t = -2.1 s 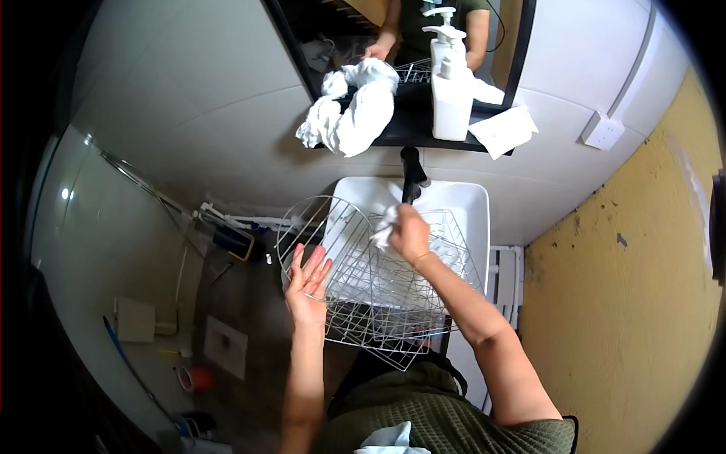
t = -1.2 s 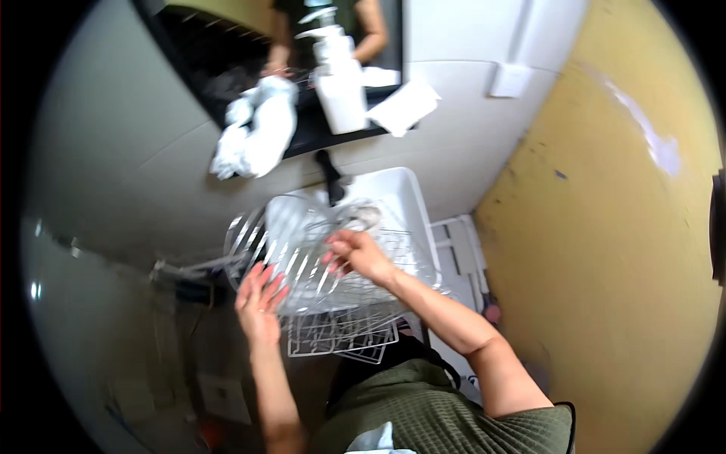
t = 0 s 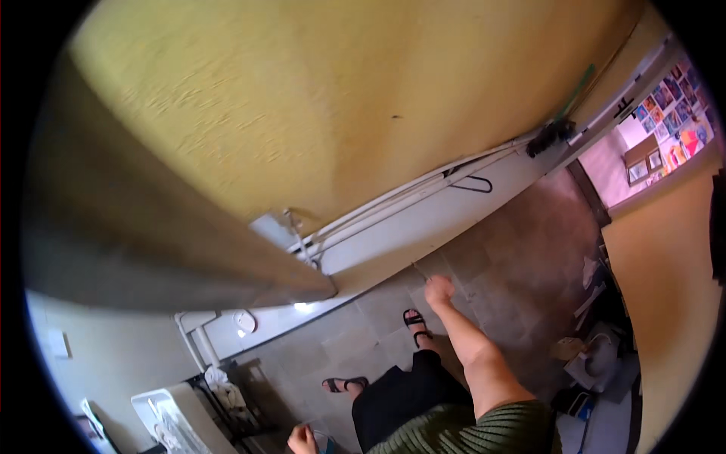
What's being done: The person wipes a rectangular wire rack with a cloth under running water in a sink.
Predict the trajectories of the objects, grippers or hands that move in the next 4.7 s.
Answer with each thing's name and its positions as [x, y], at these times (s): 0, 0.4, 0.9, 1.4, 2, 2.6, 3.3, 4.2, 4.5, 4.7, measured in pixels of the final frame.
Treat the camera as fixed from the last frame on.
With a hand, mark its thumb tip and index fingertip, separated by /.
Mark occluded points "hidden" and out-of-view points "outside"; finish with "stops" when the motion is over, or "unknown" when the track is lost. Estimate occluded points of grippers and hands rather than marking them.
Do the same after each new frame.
round wire rack: [420, 272] [419, 252] [406, 234] [406, 234] hidden hidden hidden hidden hidden hidden
rectangular wire grid rack: [176, 429] [176, 429] [176, 429] [176, 429] [176, 429] [190, 442] [214, 451] [213, 452] [206, 449] [205, 446]
white ice cube tray: hidden hidden hidden hidden hidden hidden hidden [155, 401] [142, 389] [150, 394]
left hand: [305, 426]/[307, 427] [354, 445]/[347, 446] [347, 443]/[345, 446] [360, 437]/[355, 443] [338, 436]/[324, 441] outside/[247, 447] outside outside outside outside
right hand: [429, 286]/[430, 289] [434, 266]/[433, 267] [426, 266]/[433, 265] [456, 302]/[456, 300] [344, 341]/[348, 339] [146, 372]/[150, 369] [185, 402]/[180, 395] [139, 396]/[137, 390] [129, 388]/[129, 389] [143, 389]/[145, 390]

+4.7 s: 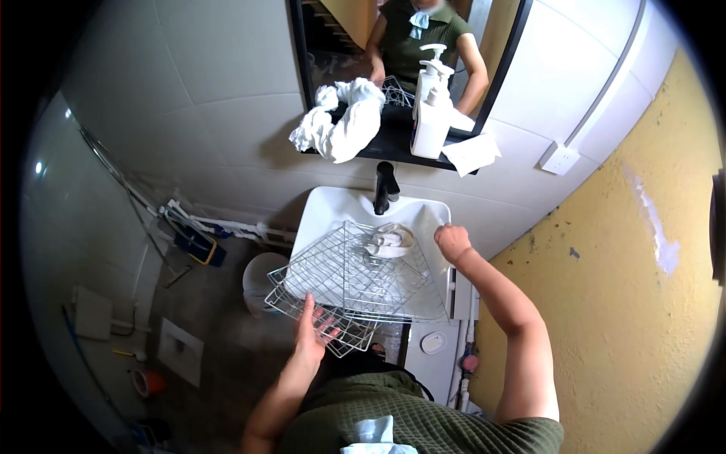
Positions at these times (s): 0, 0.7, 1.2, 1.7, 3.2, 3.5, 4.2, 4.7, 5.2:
small white wiping cloth: [389, 242] [389, 242] [389, 242] [389, 242] [389, 242] [389, 242] [389, 242] [360, 239] [333, 263]
rectangular wire grid rack: [354, 281] [346, 284] [342, 280] [331, 266] [310, 275] [319, 280] [354, 288] [348, 294] [362, 297]
rectangular wire shelf rack: [334, 295] [338, 295] [330, 286] [330, 262] [302, 276] [310, 284] [348, 303] [349, 309] [349, 309]
white ice cube tray: [436, 244] [420, 248] stops
left hand: [308, 296]/[310, 301] [328, 316]/[327, 317] [312, 304]/[310, 305] [293, 260]/[296, 272] [267, 283]/[288, 293] [282, 298]/[300, 303] [326, 337]/[334, 340] [301, 297]/[289, 283] [314, 270]/[315, 277]
right hand: [446, 242]/[443, 241] [381, 292]/[370, 278] [375, 310]/[372, 300] [418, 274]/[418, 274] [357, 282]/[358, 270] [373, 289]/[369, 273] [388, 191]/[384, 186] [368, 246]/[368, 229] [336, 270]/[335, 251]

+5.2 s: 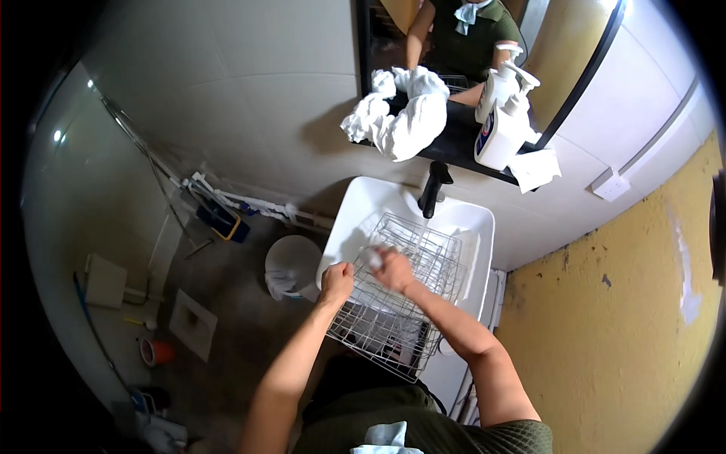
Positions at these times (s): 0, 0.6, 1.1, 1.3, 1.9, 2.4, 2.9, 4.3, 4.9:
small white wiping cloth: [372, 260] [383, 221] [409, 247] [445, 247] [389, 271] [386, 267] [394, 254] [425, 238] [447, 258]
rectangular wire grid rack: [395, 295] [399, 295] [401, 296] [399, 296] [404, 296] [411, 298] [404, 285] [398, 289] [397, 279]
left hand: [351, 264]/[351, 271] [356, 267]/[356, 264] [357, 266]/[355, 268] [357, 266]/[356, 267] [362, 265]/[360, 265] [365, 272]/[365, 274] [362, 262]/[359, 262] [358, 282]/[362, 262] [350, 258]/[353, 250]
right hand: [374, 266]/[375, 246] [380, 233]/[384, 219] [417, 258]/[414, 241] [448, 258]/[453, 249] [399, 272]/[395, 269] [408, 273]/[399, 273] [411, 267]/[405, 251] [422, 246]/[424, 242] [436, 244]/[437, 240]

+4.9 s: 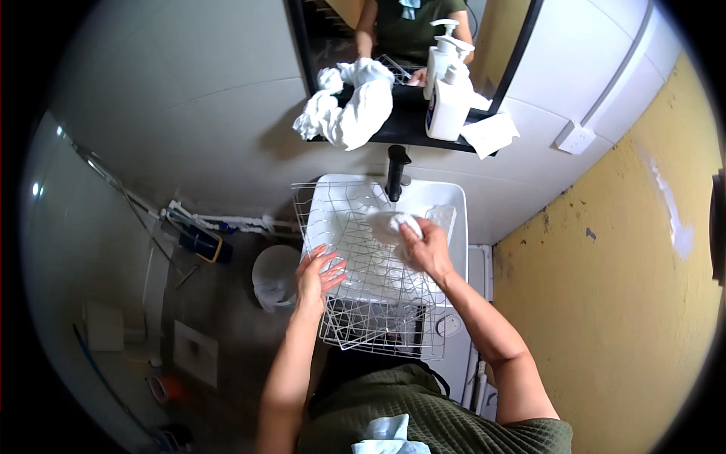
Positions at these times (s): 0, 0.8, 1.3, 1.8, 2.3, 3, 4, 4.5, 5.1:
small white wiping cloth: [395, 228] [396, 250] [378, 238] [398, 245] [400, 244] [401, 246] [403, 249] [410, 229] [409, 242]
left hand: [322, 255]/[324, 248] [336, 275]/[337, 264] [342, 268]/[329, 263] [345, 266]/[340, 263] [338, 264]/[340, 264] [340, 264]/[342, 264] [334, 258]/[339, 256] stops
right hand: [402, 226]/[403, 223] [411, 270]/[401, 266] [378, 239]/[381, 221] [362, 253]/[360, 251] [368, 253]/[369, 250] [369, 256]/[369, 255] [381, 263]/[372, 259] [401, 230]/[400, 220] [379, 259]/[372, 254]

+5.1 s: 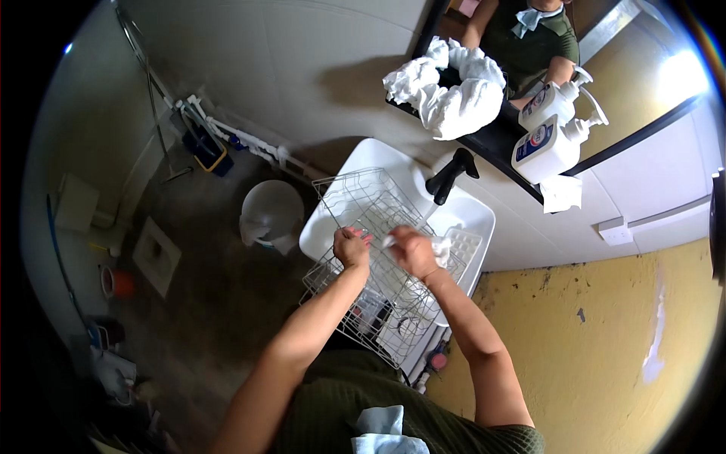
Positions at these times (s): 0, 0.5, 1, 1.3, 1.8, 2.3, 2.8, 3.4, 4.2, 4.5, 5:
small white wiping cloth: [432, 246] [431, 249] [436, 251] [426, 255] [431, 255] [429, 257] [430, 251] [429, 247] [432, 239] [415, 227] [440, 240]
right hand: [396, 249]/[391, 241] [393, 247]/[388, 241] [407, 240]/[402, 234] [416, 239]/[411, 232] [400, 245]/[400, 241] [402, 243]/[401, 238] [398, 246]/[398, 243] [395, 220]/[395, 217] [389, 212]/[389, 210] [385, 212]/[384, 208] [384, 229]/[387, 210]

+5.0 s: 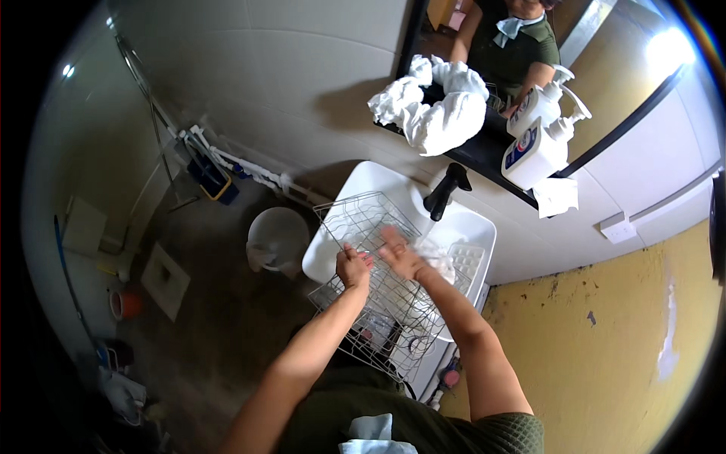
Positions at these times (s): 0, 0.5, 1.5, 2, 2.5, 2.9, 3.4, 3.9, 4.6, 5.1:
small white wiping cloth: [436, 259] [436, 259] [464, 244] [448, 238] [417, 236] [410, 244] [405, 240] [382, 208] [342, 238] [380, 246]
rectangular wire grid rack: [380, 276] [381, 279] [383, 253] [383, 256] [379, 256] [385, 255] [383, 256] [388, 256] [380, 253] [392, 252]
left hand: [345, 242]/[355, 251] [349, 247]/[357, 251] [360, 276]/[357, 254] [375, 270]/[363, 256] [385, 276]/[375, 273] [383, 274]/[374, 273] [379, 276]/[371, 273] [383, 276]/[374, 272] [375, 273]/[368, 268] [378, 271]/[370, 267]
right hand: [381, 249]/[384, 230] [394, 264]/[395, 243] [476, 230]/[466, 221] [446, 233]/[457, 218] [414, 233]/[415, 224] [414, 245]/[406, 239] [394, 235]/[386, 231] [377, 213]/[382, 199] [347, 239]/[333, 225] [396, 253]/[383, 242]

